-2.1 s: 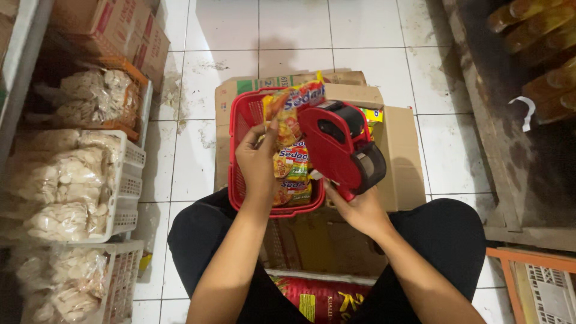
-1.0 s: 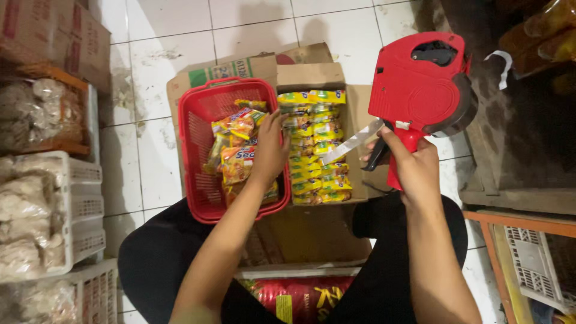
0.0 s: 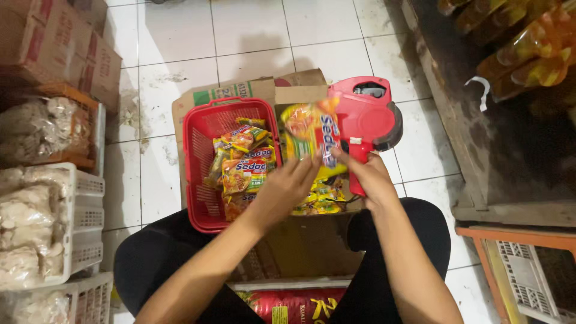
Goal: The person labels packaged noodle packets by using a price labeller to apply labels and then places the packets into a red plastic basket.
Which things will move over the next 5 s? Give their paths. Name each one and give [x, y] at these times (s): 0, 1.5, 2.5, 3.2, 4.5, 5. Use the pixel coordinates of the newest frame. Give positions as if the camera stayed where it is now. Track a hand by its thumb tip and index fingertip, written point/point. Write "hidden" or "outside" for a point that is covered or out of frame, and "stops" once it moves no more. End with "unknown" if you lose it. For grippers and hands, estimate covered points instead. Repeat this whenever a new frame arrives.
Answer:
red price labeller: [364, 115] [306, 155] [332, 132] [410, 97] [366, 97] [361, 102]
yellow Sedaap noodle packet: [312, 137] [256, 124] [230, 134] stops
yellow Sedaap noodle packet: hidden hidden hidden [317, 112] [311, 149] [306, 161]
left hand: [303, 177]/[317, 151] [236, 138]/[240, 135] [210, 144]/[213, 141] [286, 153]/[282, 134] [281, 170]/[272, 146] [263, 159]/[269, 154]
right hand: [334, 154]/[337, 148] [302, 194]/[306, 180] [326, 173]/[326, 174] [383, 135]/[378, 137] [336, 150]/[340, 137] [332, 162]/[339, 142]

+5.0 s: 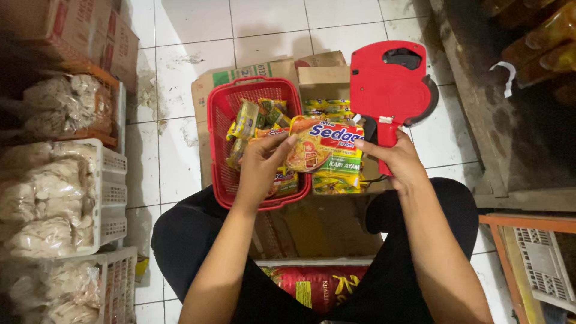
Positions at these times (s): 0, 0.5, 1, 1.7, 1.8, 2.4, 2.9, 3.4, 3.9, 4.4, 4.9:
red price labeller: [390, 86] [365, 110] [321, 135] [322, 141] [334, 131] [362, 119] [409, 118] [450, 122] [412, 122] [424, 103] [361, 114]
yellow Sedaap noodle packet: [326, 147] [278, 118] [275, 114] [254, 106] [250, 107] [260, 119] stops
yellow Sedaap noodle packet: hidden hidden hidden hidden hidden hidden hidden hidden [341, 180] [336, 161] [326, 153]
left hand: [290, 140]/[295, 136] [247, 122]/[249, 119] [248, 122]/[235, 118] [218, 120]/[207, 125] [214, 121]/[204, 125] [254, 133]/[248, 125] [292, 147]/[293, 143] [324, 172]/[329, 167] [332, 189]/[331, 182] [317, 158]/[317, 151] [322, 160]/[319, 159]
right hand: [358, 145]/[364, 127] [347, 156]/[351, 148] [319, 177]/[325, 179] [324, 187]/[327, 192] [329, 174]/[327, 180] [353, 159]/[350, 159] [387, 150]/[388, 150] [417, 150]/[419, 152] [396, 154]/[396, 158] [398, 140]/[396, 139] [329, 176]/[353, 150]

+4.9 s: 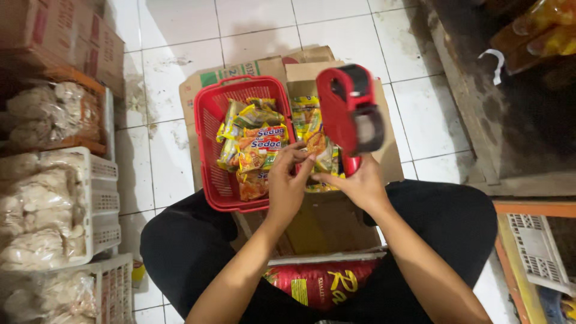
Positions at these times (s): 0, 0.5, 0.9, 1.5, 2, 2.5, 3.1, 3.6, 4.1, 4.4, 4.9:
red price labeller: [349, 110] [373, 88] [373, 89] [332, 128] [321, 137] [316, 141] [362, 106] [410, 93] [417, 89] [408, 87] [411, 76]
yellow Sedaap noodle packet: [317, 151] [322, 143] [304, 138] [270, 123] [271, 120] [258, 114] [257, 124] [255, 112] stops
left hand: [311, 159]/[308, 158] [287, 142]/[279, 129] [261, 138]/[264, 135] [243, 128]/[248, 126] [247, 128]/[253, 126] [232, 129]/[240, 127] [270, 149]/[249, 138] [326, 175]/[326, 171] [323, 167]/[323, 156] [326, 188]/[325, 176] [302, 159]/[307, 144]
right hand: [320, 176]/[343, 148] [347, 150]/[350, 134] [347, 147]/[348, 137] [326, 177]/[331, 164] [320, 179]/[327, 181] [318, 186]/[320, 181] [350, 152]/[355, 146] [385, 130]/[389, 131] [392, 121]/[396, 121] [386, 124]/[390, 121] [377, 119]/[381, 118]

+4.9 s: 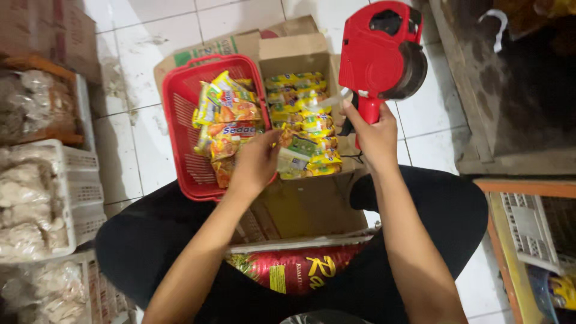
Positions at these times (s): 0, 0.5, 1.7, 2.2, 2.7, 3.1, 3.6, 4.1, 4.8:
red price labeller: [381, 54] [328, 65] [349, 76] [331, 65] [329, 56] [345, 54] [352, 56] [301, 79] [364, 57]
yellow Sedaap noodle packet: [304, 151] [262, 135] [266, 136] [268, 130] [269, 142] [280, 137] [269, 131] [272, 162] [253, 103]
left hand: [274, 148]/[279, 131] [225, 135]/[214, 123] [241, 131]/[238, 122] [237, 140]/[228, 102] [221, 125]/[227, 117] [237, 131]/[241, 125] [220, 122]/[214, 118] [274, 150]/[272, 132] [217, 118]/[225, 132]
right hand: [345, 103]/[352, 101] [305, 127]/[308, 114] [311, 154]/[312, 132] [308, 125]/[310, 115] [310, 130]/[316, 109] [317, 126]/[321, 110] [317, 124]/[328, 112] [290, 147]/[294, 136] [322, 112]/[332, 104]

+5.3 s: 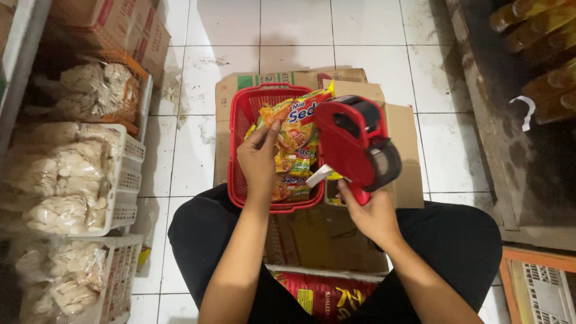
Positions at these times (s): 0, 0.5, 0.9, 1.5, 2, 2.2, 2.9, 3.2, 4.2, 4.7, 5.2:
red price labeller: [355, 142] [345, 146] [337, 154] [404, 129] [456, 126] [492, 131] [471, 116] [438, 113] [405, 107] [413, 105] [413, 104]
yellow Sedaap noodle packet: [295, 120] [296, 119] [283, 110] [286, 121] [290, 120] stops
yellow Sedaap noodle packet: hidden hidden hidden hidden hidden hidden [352, 178] [356, 158] [351, 148] [356, 149] [349, 155]
left hand: [276, 125]/[280, 128] [274, 125]/[279, 124] [256, 120]/[265, 120] [273, 139]/[279, 138] [338, 174]/[337, 162] [342, 186]/[342, 178] [343, 174]/[339, 175] [339, 156]/[332, 158] [300, 146]/[299, 138] [314, 152]/[317, 148] [306, 145]/[311, 145]
right hand: [343, 186]/[344, 184] [340, 188]/[341, 180] [336, 194]/[340, 183] [380, 170]/[384, 169] [424, 161]/[427, 161] [447, 156]/[450, 156] [439, 151]/[437, 149] [404, 150]/[412, 150] [376, 160]/[376, 147] [381, 162]/[385, 147] [377, 166]/[384, 145]

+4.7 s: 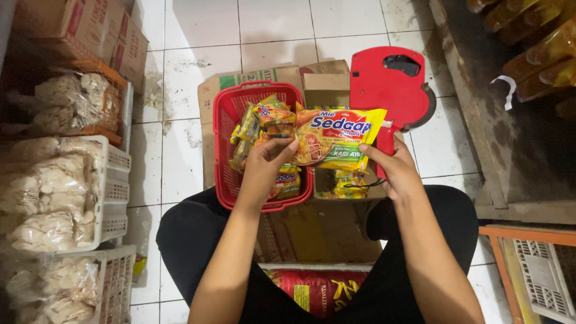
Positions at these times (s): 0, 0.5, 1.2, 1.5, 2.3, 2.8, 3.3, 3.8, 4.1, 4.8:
red price labeller: [391, 88] [389, 88] [325, 138] [322, 140] [319, 138] [363, 125] [366, 127] [401, 109] [435, 94] [448, 89]
yellow Sedaap noodle packet: [337, 138] [330, 145] [278, 110] [278, 109] [258, 106] [262, 145] [268, 111] [271, 98] stops
left hand: [294, 145]/[298, 141] [286, 139]/[291, 137] [250, 123]/[253, 123] [246, 123]/[252, 121] [229, 122]/[234, 121] [237, 146]/[238, 147] [249, 118]/[257, 122] [292, 126]/[295, 127] [337, 171]/[338, 164] [328, 178]/[326, 176]
right hand: [363, 149]/[367, 133] [359, 154]/[365, 131] [326, 181]/[331, 182] [322, 179]/[324, 171] [319, 180]/[319, 175] [356, 164]/[356, 163] [360, 168]/[359, 165] [387, 150]/[386, 150] [413, 131]/[410, 132] [424, 124]/[421, 126]

